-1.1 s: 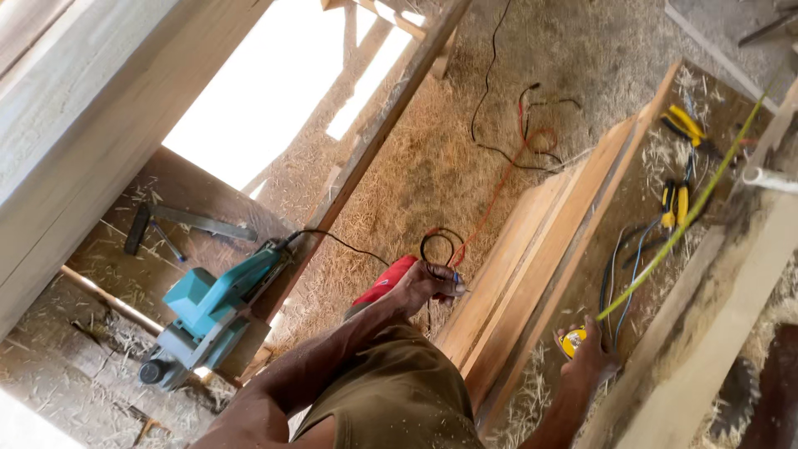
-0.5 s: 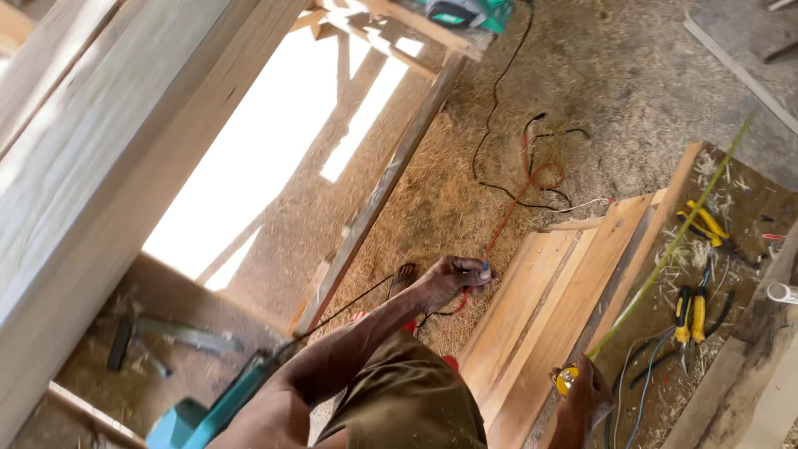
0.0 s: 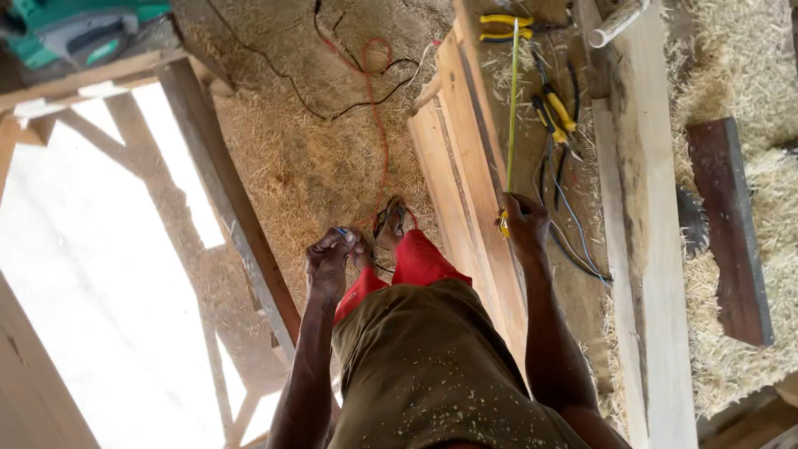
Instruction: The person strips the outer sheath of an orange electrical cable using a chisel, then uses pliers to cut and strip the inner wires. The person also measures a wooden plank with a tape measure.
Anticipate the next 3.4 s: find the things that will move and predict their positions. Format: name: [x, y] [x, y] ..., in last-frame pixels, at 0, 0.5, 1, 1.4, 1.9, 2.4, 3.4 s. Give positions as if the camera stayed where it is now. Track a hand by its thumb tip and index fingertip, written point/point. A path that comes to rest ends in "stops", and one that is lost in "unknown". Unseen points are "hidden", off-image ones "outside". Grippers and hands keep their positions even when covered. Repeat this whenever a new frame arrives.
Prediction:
yellow tape measure: [505, 223] [529, 172] [538, 172] stops
blue pen: [343, 233] [411, 123] [433, 103] [418, 114] hidden hidden [351, 207]
left hand: [349, 237]/[351, 238] [412, 141]/[416, 137] [431, 116]/[432, 112] [406, 126]/[410, 130] [392, 155]/[405, 154] [362, 188]/[369, 189] [347, 209]/[364, 206]
right hand: [505, 195]/[501, 198] [516, 161]/[528, 159] [500, 140]/[509, 128] [423, 126]/[427, 111] [393, 180]/[382, 181] [359, 214]/[370, 200] [342, 243]/[338, 245]

